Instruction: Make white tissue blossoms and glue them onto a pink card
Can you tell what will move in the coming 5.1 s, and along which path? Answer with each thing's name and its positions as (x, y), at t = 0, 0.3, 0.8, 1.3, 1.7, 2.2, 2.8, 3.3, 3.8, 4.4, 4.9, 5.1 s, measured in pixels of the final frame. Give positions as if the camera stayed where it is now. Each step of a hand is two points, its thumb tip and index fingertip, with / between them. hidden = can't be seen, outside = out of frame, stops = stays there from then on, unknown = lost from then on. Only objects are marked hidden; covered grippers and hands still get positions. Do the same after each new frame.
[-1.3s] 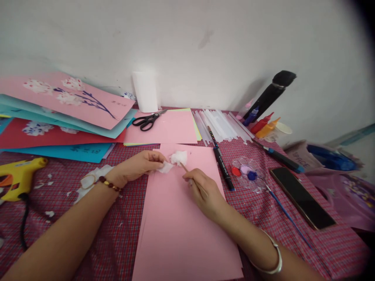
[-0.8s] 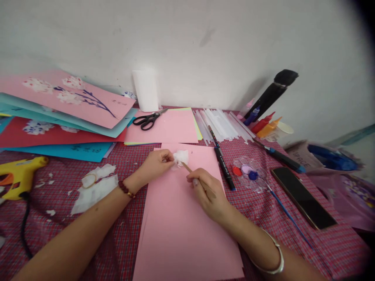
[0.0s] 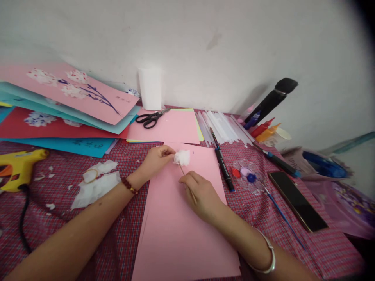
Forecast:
thin wooden stick: (187, 183) (185, 181) (184, 178) (191, 184) (210, 169) (211, 169) (209, 170) (209, 170) (208, 170) (208, 170) (211, 168) (213, 166)
small white tissue scrap: (175, 157) (173, 155) (177, 160) (167, 156) (145, 183) stops
white tissue strip with rubber band: (99, 170) (99, 170) (99, 170) (99, 170) (99, 170) (99, 170) (99, 174) (103, 181) stops
torn white tissue piece: hidden hidden hidden hidden hidden hidden hidden hidden (84, 199) (84, 198) (90, 182) (149, 169)
left hand: (174, 157)/(176, 156) (172, 156)/(173, 155) (177, 162)/(175, 161) (173, 152)/(170, 156) (154, 197)/(158, 194) (67, 180)/(69, 186) (93, 176)/(90, 176) (87, 187)/(96, 176) (103, 177)/(95, 180) (89, 202)/(96, 191) (93, 176)/(76, 185) (155, 166)/(151, 165)
right hand: (188, 186)/(179, 184) (187, 189)/(179, 187) (187, 191)/(178, 188) (194, 193)/(183, 191) (214, 163)/(204, 170) (211, 165)/(202, 169) (210, 166)/(201, 169) (208, 166)/(201, 170) (208, 166)/(201, 170) (208, 167)/(200, 170) (212, 163)/(204, 170) (211, 162)/(205, 168)

